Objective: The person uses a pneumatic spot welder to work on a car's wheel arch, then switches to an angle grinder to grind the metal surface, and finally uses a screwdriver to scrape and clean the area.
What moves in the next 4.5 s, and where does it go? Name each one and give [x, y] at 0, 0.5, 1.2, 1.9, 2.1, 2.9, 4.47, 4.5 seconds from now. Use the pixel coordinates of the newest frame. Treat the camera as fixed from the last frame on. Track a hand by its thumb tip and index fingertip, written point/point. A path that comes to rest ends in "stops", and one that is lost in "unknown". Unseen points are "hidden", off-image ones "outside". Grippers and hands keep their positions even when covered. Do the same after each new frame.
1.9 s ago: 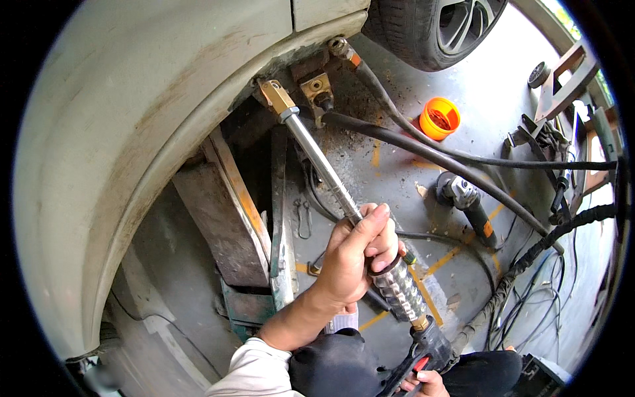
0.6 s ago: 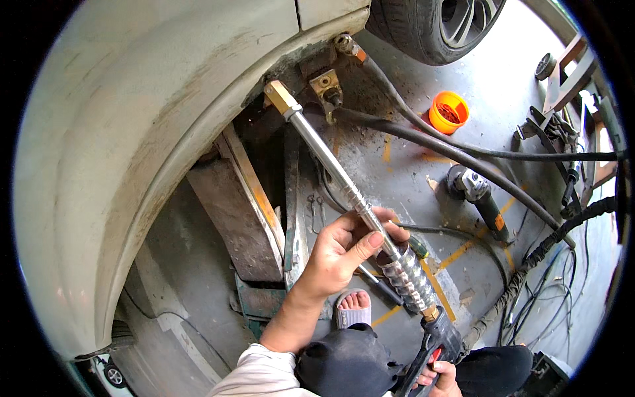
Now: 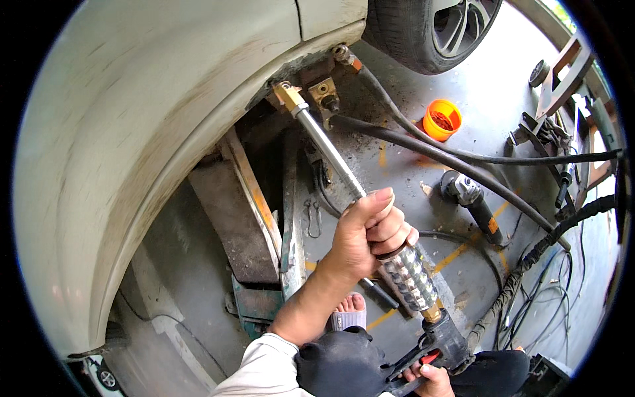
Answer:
spot welder gun with chrome slide hammer: [382, 226] [379, 228] [375, 229] [377, 227] [377, 226] [371, 236] [372, 227] [371, 227]
left hand: [380, 190]/[363, 224] [384, 193]/[370, 222] [373, 193]/[378, 223] [375, 192]/[378, 222] [375, 192]/[379, 223] [387, 226]/[386, 222] [385, 217]/[386, 219] [382, 217]/[386, 218]

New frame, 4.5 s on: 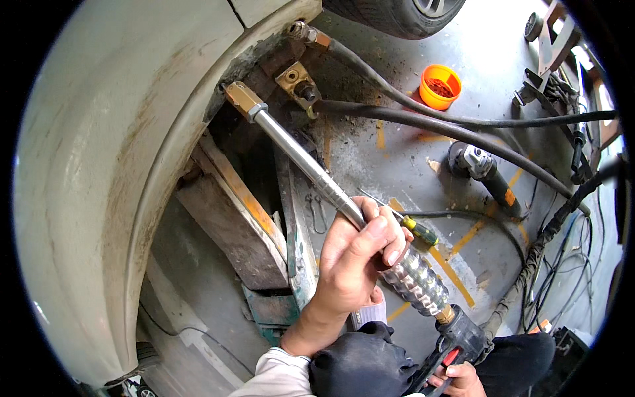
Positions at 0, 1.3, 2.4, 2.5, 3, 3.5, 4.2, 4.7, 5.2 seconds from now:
left hand: [374, 222]/[379, 221] [378, 221]/[393, 215] [387, 198]/[415, 223] [386, 200]/[413, 228] [384, 198]/[411, 225] [348, 154]/[374, 164] [409, 219]/[413, 224] [382, 230]/[403, 213] [377, 235]/[366, 217]

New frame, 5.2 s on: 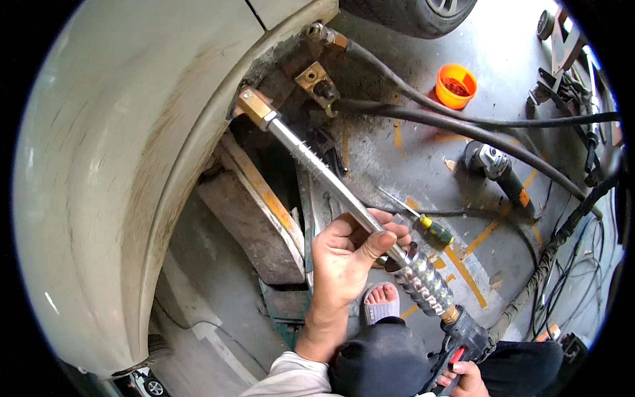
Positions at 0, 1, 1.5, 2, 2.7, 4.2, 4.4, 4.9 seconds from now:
spot welder gun with chrome slide hammer: [380, 233] [391, 229] [396, 227] [393, 221] [399, 216] [399, 218] [401, 219] [408, 234]
left hand: [393, 232]/[383, 215] [405, 229]/[397, 212] [402, 226]/[399, 213] [405, 222]/[400, 209] [392, 183]/[378, 221] [409, 191]/[416, 203] [409, 183]/[420, 188] [422, 201]/[435, 214]
right hand: [455, 375]/[453, 364] [458, 372]/[460, 358] [458, 371]/[459, 357] [458, 365]/[458, 353] [465, 364]/[463, 354] stops

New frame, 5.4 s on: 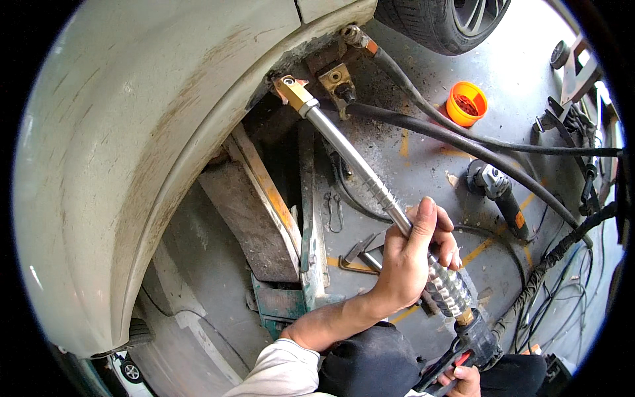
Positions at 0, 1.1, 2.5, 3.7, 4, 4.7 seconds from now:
spot welder gun with chrome slide hammer: [407, 230] [410, 228] [407, 248] [409, 226] stops
left hand: [424, 201]/[446, 229] [424, 196]/[447, 225] [438, 225]/[444, 237] [427, 194]/[448, 224] [429, 193]/[450, 223] [368, 120]/[396, 134]

